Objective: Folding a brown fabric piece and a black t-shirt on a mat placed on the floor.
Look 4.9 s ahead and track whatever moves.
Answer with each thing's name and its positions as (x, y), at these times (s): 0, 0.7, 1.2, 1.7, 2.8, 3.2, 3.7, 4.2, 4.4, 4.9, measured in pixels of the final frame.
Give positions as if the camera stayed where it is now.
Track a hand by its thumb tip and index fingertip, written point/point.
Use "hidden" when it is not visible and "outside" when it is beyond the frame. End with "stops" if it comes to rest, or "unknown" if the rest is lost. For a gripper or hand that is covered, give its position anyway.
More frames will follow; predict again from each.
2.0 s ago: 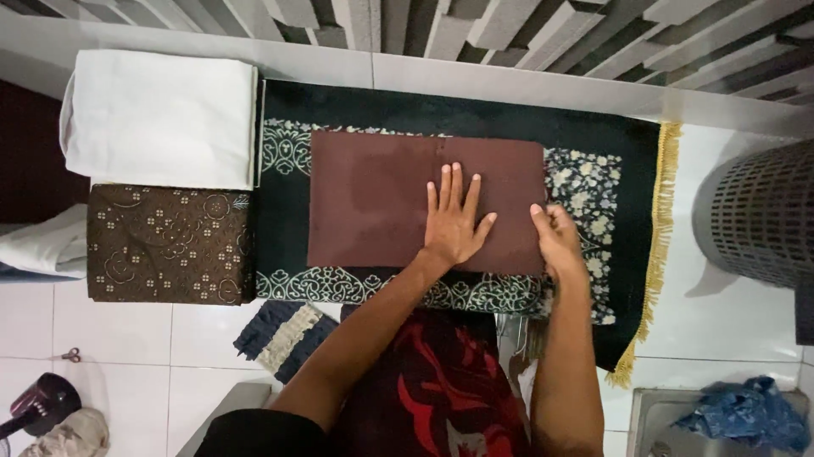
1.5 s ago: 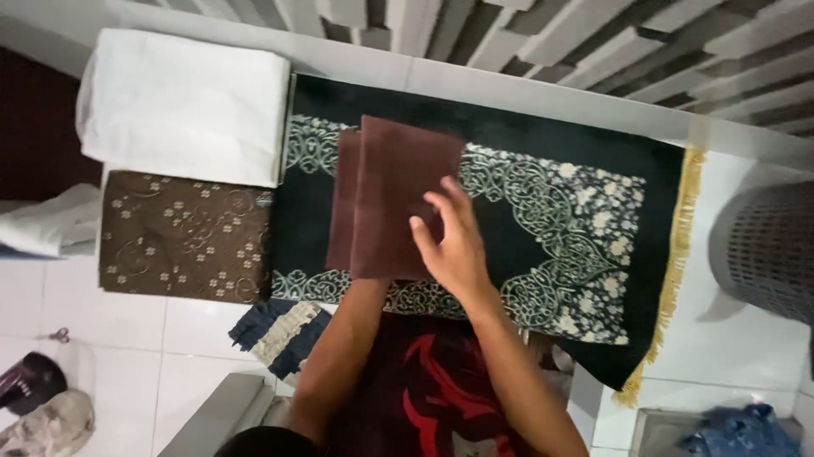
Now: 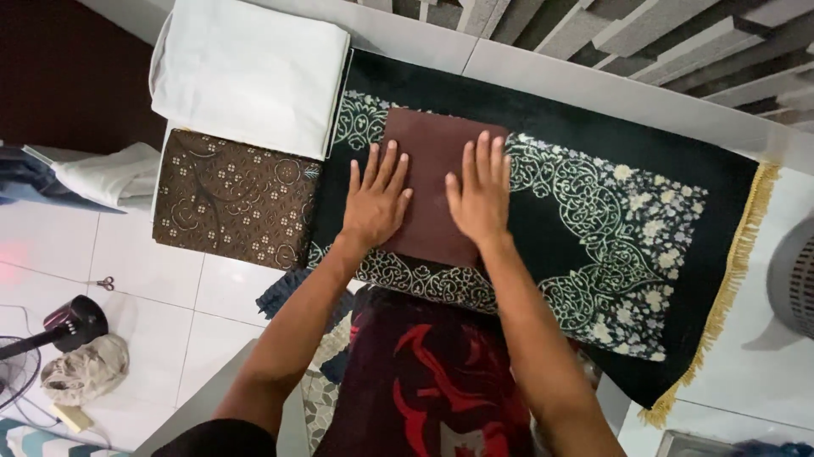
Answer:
plain brown fabric piece: (435, 188) (431, 192) (430, 193) (427, 194) (425, 196) (432, 192) (426, 197) (422, 196) (420, 197) (415, 199)
left hand: (407, 192)/(403, 155) (393, 208)/(370, 198) (387, 197)/(379, 193) (386, 192)/(380, 199) (388, 185)/(369, 167) (393, 202)/(363, 174) (373, 257)/(368, 244) (369, 253)/(367, 245) (365, 256)/(367, 246) (414, 216)/(401, 176)
right hand: (449, 177)/(471, 144) (462, 212)/(493, 180) (447, 267)/(436, 255) (435, 268)/(434, 252) (443, 262)/(437, 256) (450, 268)/(441, 249) (450, 271)/(440, 252) (450, 272)/(440, 253) (442, 279)/(438, 253) (419, 242)/(438, 204)

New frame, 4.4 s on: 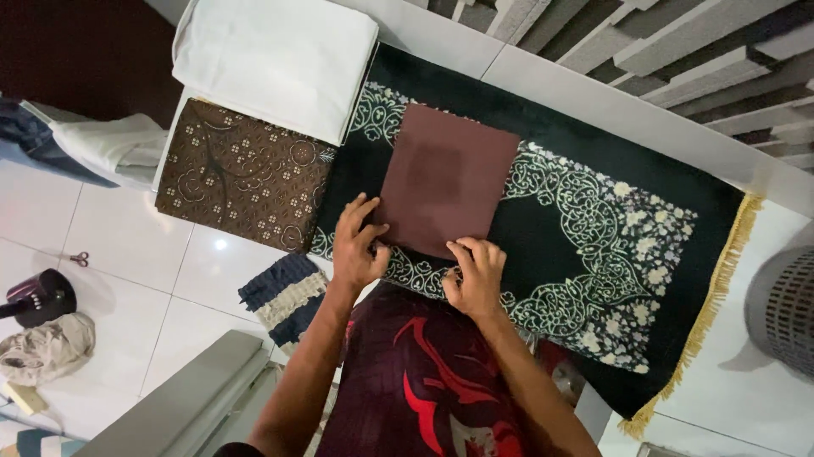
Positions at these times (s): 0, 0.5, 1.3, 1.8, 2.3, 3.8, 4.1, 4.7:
plain brown fabric piece: (446, 182) (441, 182) (441, 182) (441, 182) (446, 180) (492, 218) (488, 219) (502, 219)
left hand: (381, 238)/(384, 228) (431, 205)/(422, 164) (412, 156)/(402, 120) (407, 192)/(383, 154) (405, 194)/(377, 165) (438, 195)/(419, 160) (442, 175)/(428, 141) (459, 188)/(448, 182)
right hand: (453, 269)/(452, 243) (433, 231)/(456, 196) (464, 176)/(497, 141) (468, 183)/(510, 155) (475, 234)/(487, 218) (544, 210)/(573, 182) (539, 194)/(553, 176) (569, 205)/(589, 177)

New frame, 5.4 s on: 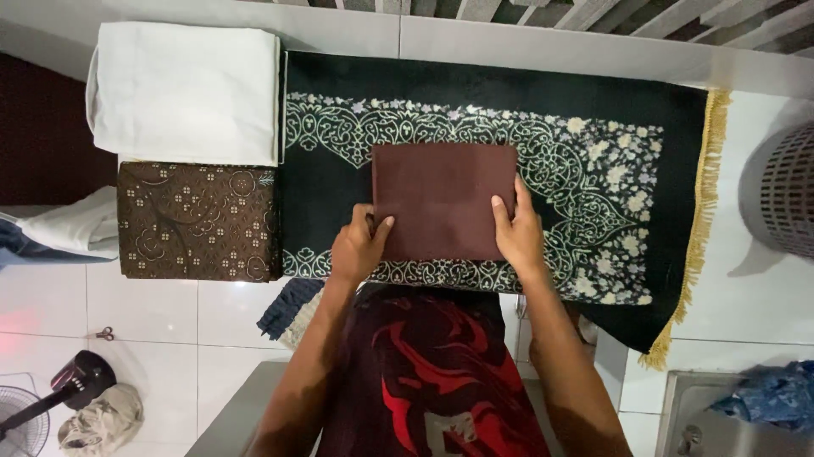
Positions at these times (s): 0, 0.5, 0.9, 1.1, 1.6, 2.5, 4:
plain brown fabric piece: (444, 202) (438, 209) (438, 209) (442, 210) (444, 209) (353, 228) (210, 249)
left hand: (392, 221)/(373, 214) (427, 218)/(421, 181) (414, 214)/(402, 173) (400, 215)/(378, 177) (396, 216)/(355, 195) (298, 220)/(301, 194) (159, 215)/(135, 172)
right hand: (495, 198)/(517, 173) (438, 209)/(443, 173) (459, 197)/(476, 162) (495, 187)/(514, 161) (497, 195)/(516, 169) (414, 211)/(449, 173) (291, 227)/(308, 225)

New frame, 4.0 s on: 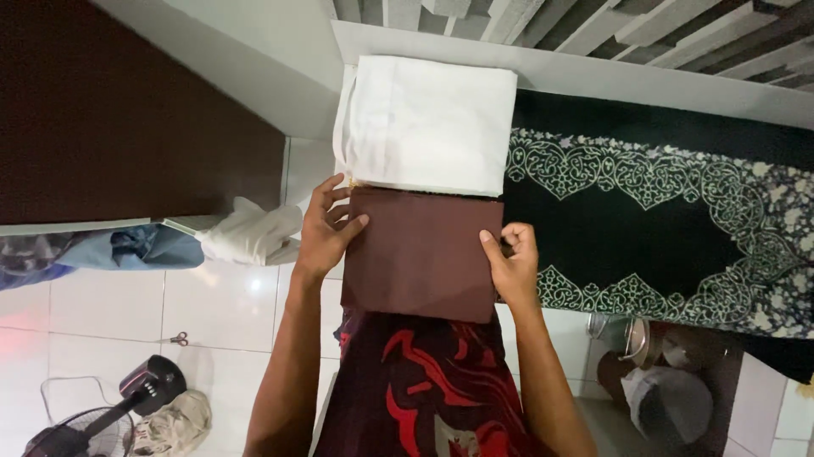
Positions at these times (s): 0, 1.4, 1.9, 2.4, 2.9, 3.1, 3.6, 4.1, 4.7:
left hand: (366, 219)/(341, 176) (415, 247)/(412, 211) (400, 228)/(364, 178) (416, 228)/(381, 182) (589, 282)/(584, 235) (587, 262)/(577, 224) (565, 231)/(558, 231) (679, 235)/(682, 229) outside
right hand: (484, 234)/(499, 234) (421, 269)/(422, 236) (461, 235)/(495, 199) (490, 231)/(495, 203) (596, 250)/(612, 222) (632, 248)/(649, 223) (658, 262)/(657, 252) outside outside

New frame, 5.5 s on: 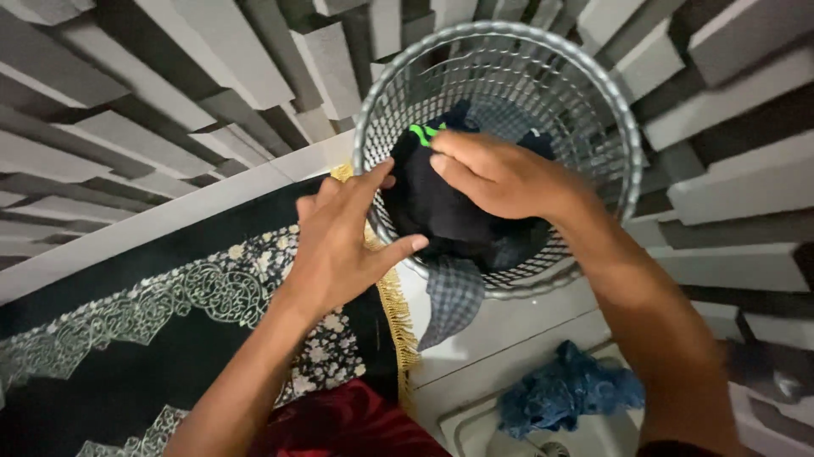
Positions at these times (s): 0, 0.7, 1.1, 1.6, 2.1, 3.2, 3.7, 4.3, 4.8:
black t-shirt with skeleton print: (458, 203) (374, 111) (198, 68) outside (111, 252) (59, 215) (106, 315) (267, 238) (285, 244)
left hand: (417, 243)/(391, 165) outside unknown
right hand: (440, 171)/(444, 163) (378, 111)/(396, 48) outside outside outside outside unknown

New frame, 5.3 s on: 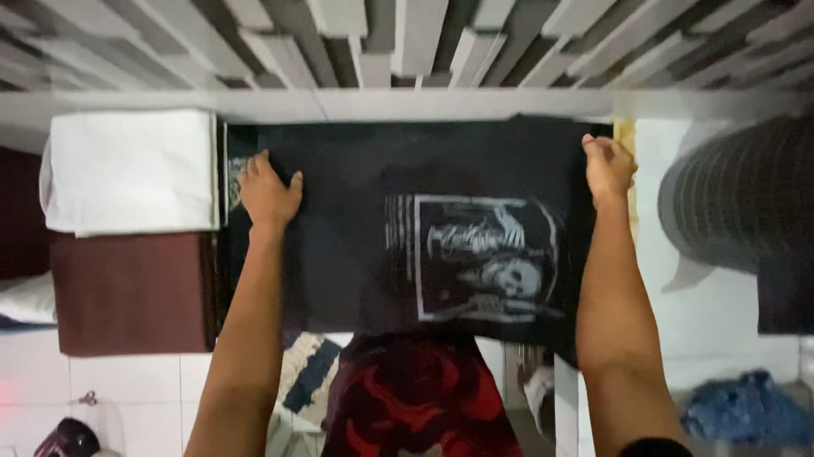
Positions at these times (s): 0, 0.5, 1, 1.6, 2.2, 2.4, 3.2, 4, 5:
left hand: (297, 176)/(261, 153) (288, 173)/(269, 158) (274, 162)/(256, 148) (260, 152)/(247, 148) (255, 147)/(247, 141) (254, 150)/(241, 143) (253, 150)/(229, 140) (257, 183)/(242, 187) (308, 218)/(279, 190)
right hand: (588, 138)/(597, 140) (562, 139)/(583, 138) (607, 115)/(624, 114) (587, 138)/(598, 131) (591, 125)/(618, 129) (598, 127)/(624, 122) (571, 148)/(594, 131) (589, 166)/(607, 167) (619, 218)/(634, 201)

